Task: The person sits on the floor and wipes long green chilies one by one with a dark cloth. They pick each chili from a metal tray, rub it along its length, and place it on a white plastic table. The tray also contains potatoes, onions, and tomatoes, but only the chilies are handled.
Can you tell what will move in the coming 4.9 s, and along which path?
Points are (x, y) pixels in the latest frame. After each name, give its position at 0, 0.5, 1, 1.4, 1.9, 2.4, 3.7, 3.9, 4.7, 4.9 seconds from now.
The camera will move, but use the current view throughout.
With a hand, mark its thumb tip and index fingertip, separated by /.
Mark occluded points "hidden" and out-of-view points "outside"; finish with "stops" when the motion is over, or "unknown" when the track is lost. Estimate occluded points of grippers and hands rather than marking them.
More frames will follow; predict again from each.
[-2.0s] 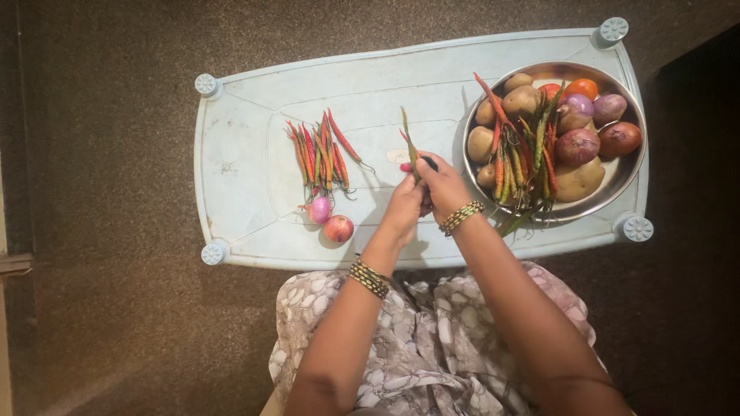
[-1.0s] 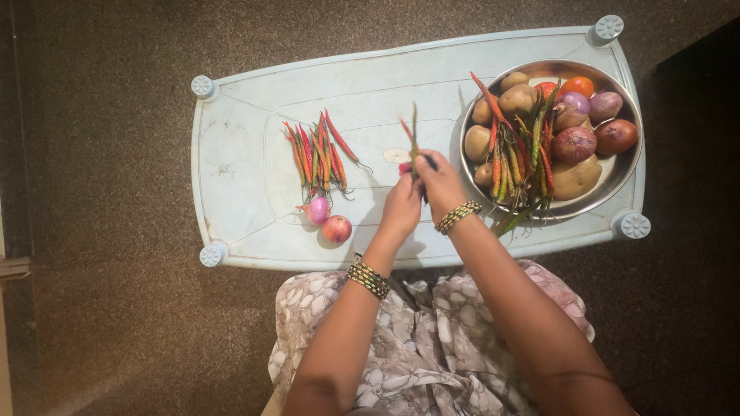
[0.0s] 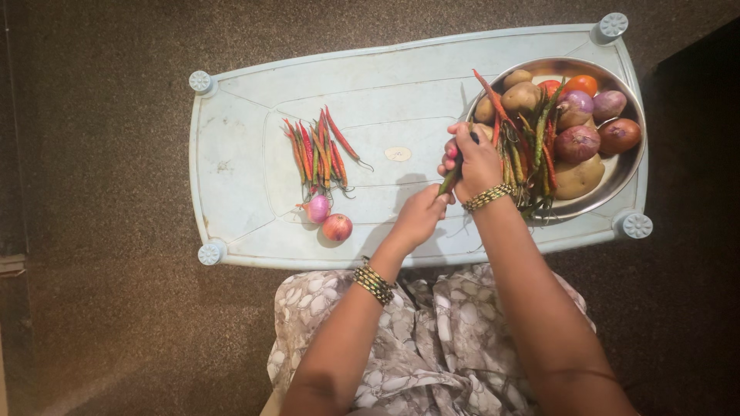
pair of long chilies, one green and one red: (454, 169) (442, 151) (459, 165) (438, 161) (412, 137) (451, 158) (413, 146) (430, 151) (414, 156) (410, 153)
small dark cloth: (466, 147) (430, 161) (470, 146) (469, 141) (399, 141) (460, 120) (409, 164) (426, 154) (457, 116) (446, 119)
left hand: (445, 196)/(448, 203) (425, 180)/(429, 197) (440, 188)/(442, 207) (432, 187)/(437, 200) (409, 173)/(423, 176) (436, 191)/(433, 203) (417, 187)/(416, 195) (426, 191)/(425, 194) (414, 179)/(418, 194) (411, 176)/(415, 190)
right hand: (461, 123)/(453, 130) (429, 153)/(417, 153) (477, 119)/(465, 123) (509, 115)/(476, 119) (408, 163)/(406, 168) (476, 123)/(483, 131) (410, 162)/(412, 148) (427, 150)/(424, 143) (453, 132)/(467, 116) (455, 130)/(459, 120)

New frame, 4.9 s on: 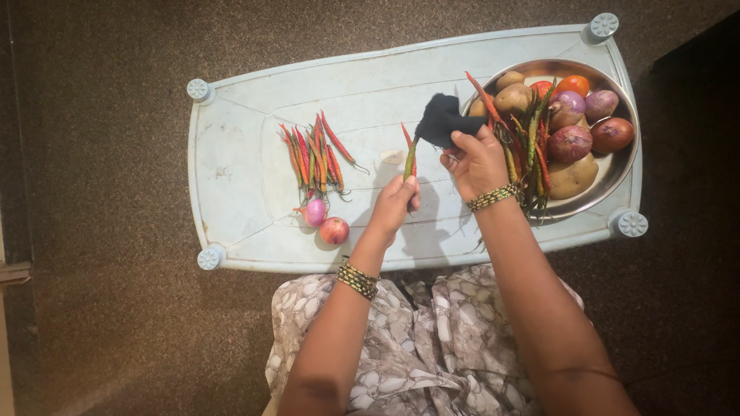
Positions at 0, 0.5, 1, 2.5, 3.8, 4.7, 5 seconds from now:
pair of long chilies, one green and one red: (410, 156) (378, 145) (407, 148) (427, 153) (407, 144) (437, 154) (450, 174)
small dark cloth: (445, 121) (447, 148) (413, 171) (407, 161) (413, 156) (433, 160) (455, 148)
left hand: (412, 178)/(416, 193) (388, 169)/(396, 180) (413, 186)/(424, 189) (421, 180)/(426, 195) (412, 175)/(417, 187) (434, 194)/(432, 195) (444, 195)/(437, 204)
right hand: (454, 132)/(458, 122) (456, 146)/(451, 131) (412, 165)/(418, 156) (446, 139)/(418, 163) (430, 155)/(420, 160) (437, 153)/(428, 153) (457, 141)/(451, 139)

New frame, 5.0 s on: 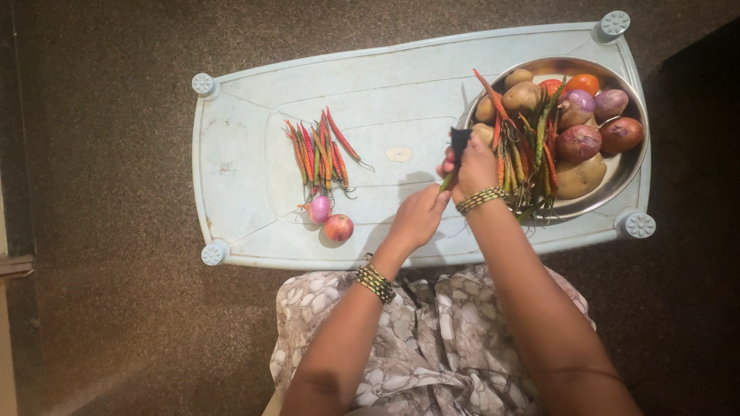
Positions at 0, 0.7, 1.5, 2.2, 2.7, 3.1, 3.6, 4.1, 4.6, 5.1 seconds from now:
pair of long chilies, one green and one red: (453, 171) (419, 143) (435, 146) (407, 135) (394, 132) (415, 138) (396, 130) (395, 130) (410, 139) (391, 132)
small dark cloth: (459, 144) (446, 151) (424, 171) (427, 188) (436, 166) (428, 168) (436, 157) (431, 165) (426, 174) (415, 167)
left hand: (446, 191)/(439, 201) (417, 170)/(422, 185) (425, 181)/(425, 194) (410, 170)/(422, 173) (398, 162)/(412, 173) (414, 172)/(420, 185) (401, 164)/(411, 175) (405, 164)/(415, 170) (413, 169)/(424, 168) (401, 165)/(400, 171)
right hand: (461, 137)/(454, 135) (460, 142)/(449, 138) (427, 158)/(420, 158) (428, 148)/(415, 153) (447, 146)/(444, 132) (438, 148)/(436, 132) (463, 128)/(447, 121) (455, 130)/(436, 121) (442, 138)/(424, 123) (434, 144)/(440, 139)

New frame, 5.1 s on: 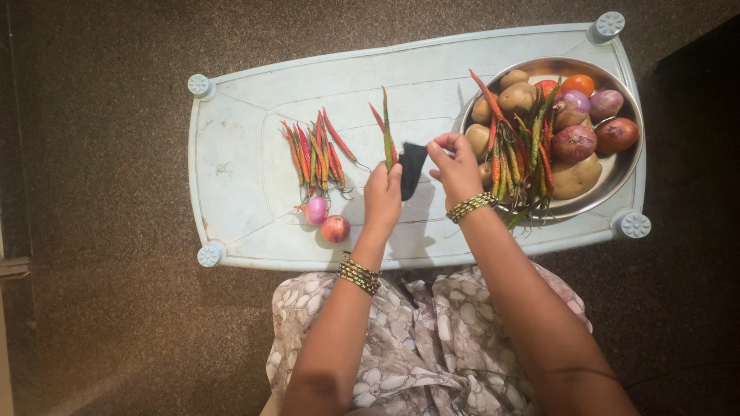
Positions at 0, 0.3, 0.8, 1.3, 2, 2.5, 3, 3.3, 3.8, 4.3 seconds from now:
pair of long chilies, one green and one red: (387, 134) (385, 131) (371, 129) (378, 127) (409, 141) (414, 146) (418, 144) (427, 146) (440, 152) (446, 164)
small dark cloth: (412, 169) (414, 174) (404, 170) (415, 163) (419, 165) (417, 175) (416, 175) (419, 171) (435, 170) (484, 146)
left hand: (397, 166)/(397, 173) (400, 163)/(407, 167) (385, 161)/(396, 157) (391, 160)/(404, 159) (414, 177)/(420, 186) (414, 191)/(422, 185) (409, 186)/(414, 182) (416, 190)/(413, 188) (427, 193)/(422, 199) (436, 192)/(433, 199)
right hand: (430, 145)/(436, 141) (425, 145)/(421, 148) (415, 167)/(413, 158) (419, 157)/(415, 149) (423, 153)/(422, 154) (413, 166)/(420, 158) (414, 165)/(411, 163) (414, 167)/(409, 168) (438, 151)/(434, 158) (508, 127)/(491, 121)

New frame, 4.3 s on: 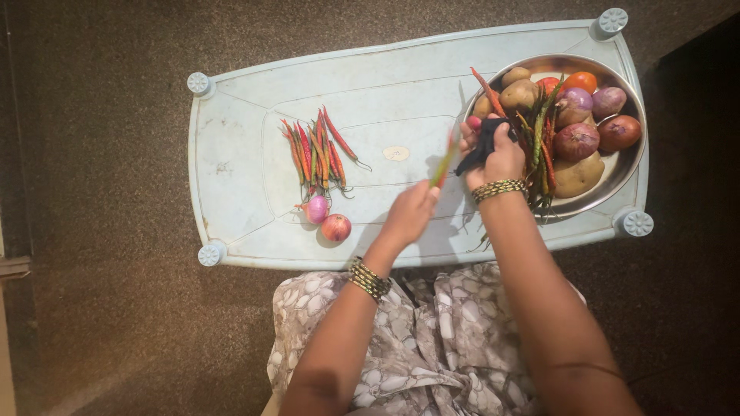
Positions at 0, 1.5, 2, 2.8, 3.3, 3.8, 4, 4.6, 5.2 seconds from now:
pair of long chilies, one green and one red: (445, 161) (451, 167) (455, 159) (424, 141) (431, 141) (436, 144) (438, 144) (445, 166) (435, 156)
small dark cloth: (483, 142) (458, 157) (476, 144) (421, 173) (427, 171) (431, 171) (434, 170) (451, 160) (454, 155)
left hand: (436, 190)/(433, 196) (441, 195)/(431, 200) (439, 193)/(432, 198) (412, 184)/(412, 183) (418, 185)/(416, 189) (423, 186)/(421, 189) (426, 188)/(423, 186) (437, 193)/(430, 197) (428, 186)/(421, 194)
right hand: (507, 123)/(491, 117) (461, 131)/(455, 135) (498, 121)/(482, 117) (415, 162)/(410, 162) (422, 155)/(417, 157) (428, 150)/(424, 152) (430, 148)/(427, 150) (454, 135)/(449, 137) (469, 127)/(453, 127)

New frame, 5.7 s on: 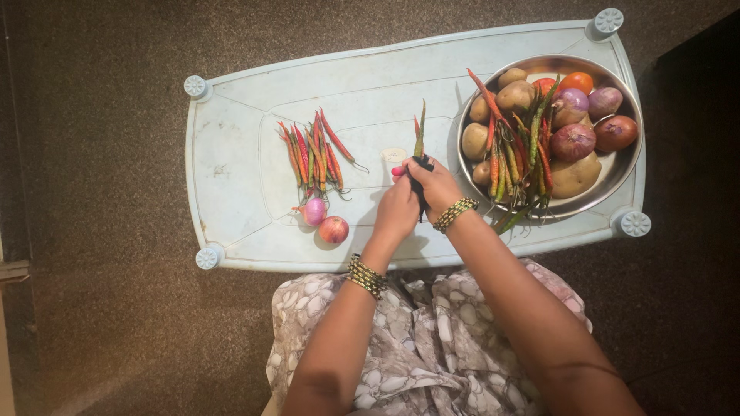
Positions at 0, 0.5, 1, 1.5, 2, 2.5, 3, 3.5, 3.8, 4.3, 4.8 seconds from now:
pair of long chilies, one green and one red: (419, 142) (428, 144) (434, 145) (441, 147) (444, 171) (453, 172) (427, 146) (434, 148) (442, 172) (324, 145) (323, 152)
small dark cloth: (419, 177) (423, 175) (429, 175) (435, 173) (451, 163) (470, 154) (429, 178) (428, 176) (449, 162) (540, 127) (585, 130)
left hand: (411, 186)/(411, 188) (415, 189)/(415, 188) (420, 189)/(419, 188) (427, 190)/(424, 190) (437, 193)/(430, 198) (438, 199)/(429, 202) (418, 189)/(417, 189) (421, 192)/(418, 191) (432, 197)/(423, 201) (327, 178)/(324, 182) (319, 174)/(303, 180)
right hand: (411, 163)/(407, 164) (419, 157)/(415, 159) (425, 153)/(421, 155) (434, 147)/(430, 149) (455, 136)/(450, 138) (479, 124)/(473, 125) (437, 141)/(424, 142) (428, 150)/(422, 152) (455, 133)/(449, 136) (581, 92)/(571, 87) (640, 99)/(629, 89)

